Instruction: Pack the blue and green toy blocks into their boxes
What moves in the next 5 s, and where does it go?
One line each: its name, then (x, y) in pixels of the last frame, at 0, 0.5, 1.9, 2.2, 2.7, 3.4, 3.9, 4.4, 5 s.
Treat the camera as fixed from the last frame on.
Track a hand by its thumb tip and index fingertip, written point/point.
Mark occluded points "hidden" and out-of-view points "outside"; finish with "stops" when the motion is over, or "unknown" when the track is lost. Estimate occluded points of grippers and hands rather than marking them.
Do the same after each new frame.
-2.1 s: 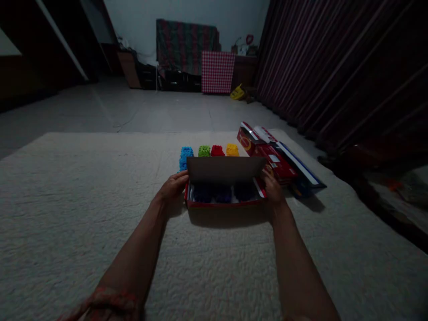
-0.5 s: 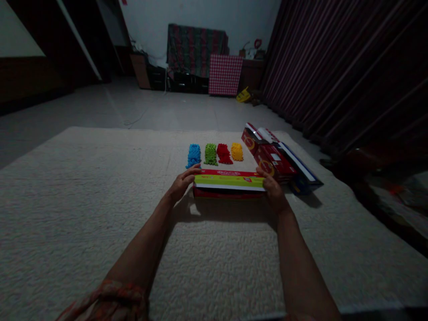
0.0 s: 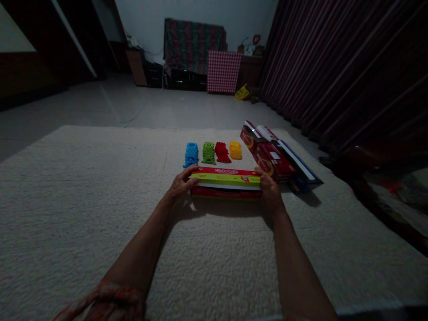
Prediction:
left hand: (199, 179)/(199, 169) (199, 176)/(199, 167) (198, 176)/(200, 174) (196, 173)/(195, 164) (193, 170)/(192, 162) (197, 171)/(197, 162) (201, 174)/(199, 163) (195, 170)/(193, 162) (197, 167)/(195, 160)
right hand: (260, 176)/(255, 172) (260, 175)/(254, 173) (255, 180)/(252, 176) (256, 179)/(254, 174) (252, 179)/(250, 174) (257, 179)/(255, 175) (260, 180)/(259, 176) (257, 178)/(255, 172) (277, 171)/(273, 166)

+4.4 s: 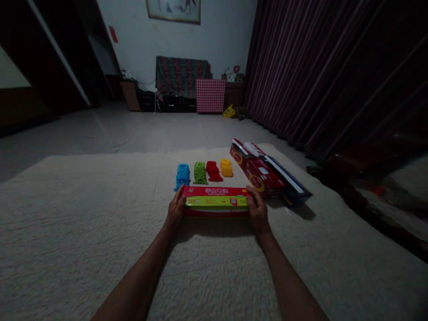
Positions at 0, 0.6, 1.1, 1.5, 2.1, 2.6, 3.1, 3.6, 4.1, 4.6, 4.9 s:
red and lime-green cardboard box: (216, 201) (222, 198) (224, 198) (225, 198) (226, 197) (223, 200) (223, 200) (217, 201) (214, 198) (245, 168) (279, 156)
dark blue cardboard box: (290, 182) (290, 182) (284, 178) (284, 178) (296, 177) (258, 164) (208, 181) (191, 178) (180, 172) (178, 172) (182, 174)
right hand: (248, 196)/(246, 190) (266, 188)/(262, 183) (290, 195)/(294, 184) (290, 195)/(298, 185) (296, 190)/(311, 181) (275, 182)/(283, 165) (236, 190)/(232, 169) (237, 213)/(236, 182) (236, 212)/(234, 190) (260, 186)/(267, 165) (285, 173)/(304, 162)

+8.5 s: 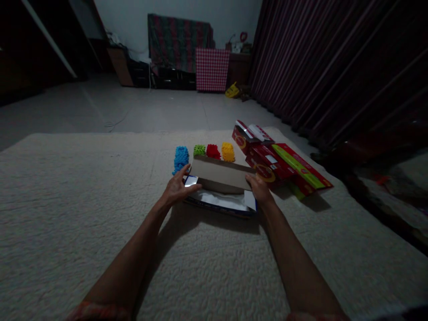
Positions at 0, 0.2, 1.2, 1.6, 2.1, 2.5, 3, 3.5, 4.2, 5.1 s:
small bunch of blue toy blocks: (178, 170) (178, 170) (178, 170) (178, 170) (178, 170) (179, 170) (179, 171) (175, 166) (185, 165) (189, 175)
left hand: (199, 185)/(189, 165) (197, 186)/(193, 168) (185, 180)/(188, 175) (178, 181)/(182, 182) (180, 170)/(176, 159) (179, 171)/(176, 160) (178, 172)/(172, 159) (173, 168)/(173, 167) (185, 168)/(184, 164) (193, 175)/(192, 175)
right hand: (245, 172)/(244, 175) (244, 176)/(245, 173) (251, 174)/(248, 171) (249, 174)/(243, 173) (247, 175)/(247, 162) (244, 176)/(241, 165) (244, 176)/(239, 168) (242, 176)/(237, 169) (209, 178)/(200, 165) (197, 178)/(192, 170)

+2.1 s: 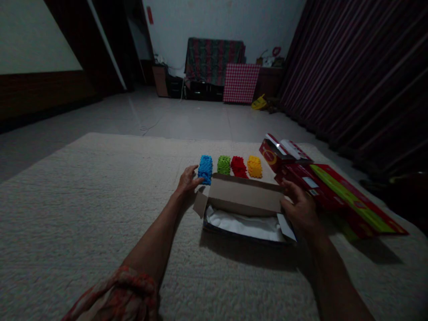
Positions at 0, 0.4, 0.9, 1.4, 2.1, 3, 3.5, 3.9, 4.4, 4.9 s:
small bunch of blue toy blocks: (204, 181) (203, 180) (203, 181) (201, 177) (216, 179) (219, 190) (260, 204) (250, 214) (248, 211) (222, 212)
left hand: (203, 179)/(200, 167) (201, 180)/(200, 168) (200, 181)/(196, 167) (197, 177)/(197, 175) (212, 180)/(210, 175) (220, 190)/(218, 189) (203, 164)/(204, 163) (201, 164)/(204, 162) (204, 165)/(206, 164) (206, 169)/(207, 170)
right hand: (279, 197)/(279, 181) (275, 197)/(271, 184) (275, 198)/(269, 187) (273, 197)/(267, 189) (237, 196)/(229, 179) (223, 192)/(219, 184) (262, 208)/(263, 199) (251, 225)/(256, 218) (249, 220)/(252, 213) (227, 219)/(225, 207)

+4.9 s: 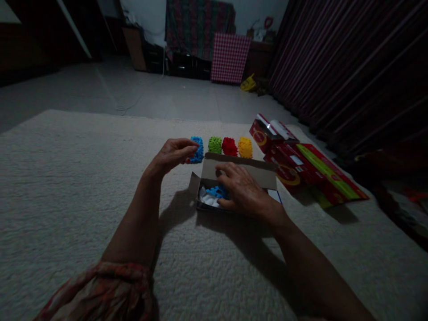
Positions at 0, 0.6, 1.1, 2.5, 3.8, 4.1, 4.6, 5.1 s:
larger bunch of blue toy blocks: (195, 156) (195, 156) (195, 156) (195, 156) (196, 155) (195, 155) (180, 154) (212, 147)
left hand: (198, 149)/(200, 150) (195, 146)/(197, 146) (194, 146)/(197, 145) (187, 147)/(189, 145) (191, 159)/(192, 147) (190, 159)/(193, 151) (182, 156)/(183, 154) (207, 151)/(207, 149)
right hand: (221, 198)/(219, 187) (218, 199)/(207, 186) (217, 199)/(211, 186) (260, 166)/(257, 166) (277, 169)/(274, 165) (277, 168)/(274, 165) (290, 163)/(289, 156) (205, 151)/(212, 134)

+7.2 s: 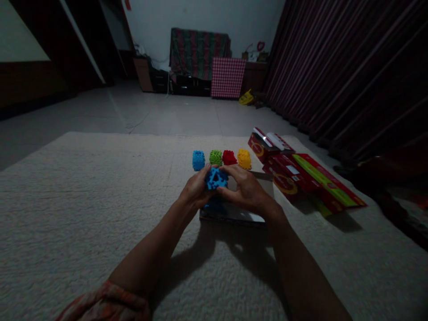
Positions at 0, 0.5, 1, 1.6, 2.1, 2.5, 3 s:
single blue toy block: hidden hidden hidden hidden (227, 175) (256, 197) (255, 204)
right hand: (218, 187)/(214, 172) (216, 179)/(217, 164) (215, 176)/(222, 161) (220, 180)/(227, 163) (224, 182)/(226, 165) (258, 204)/(254, 190) (256, 213)/(254, 200)

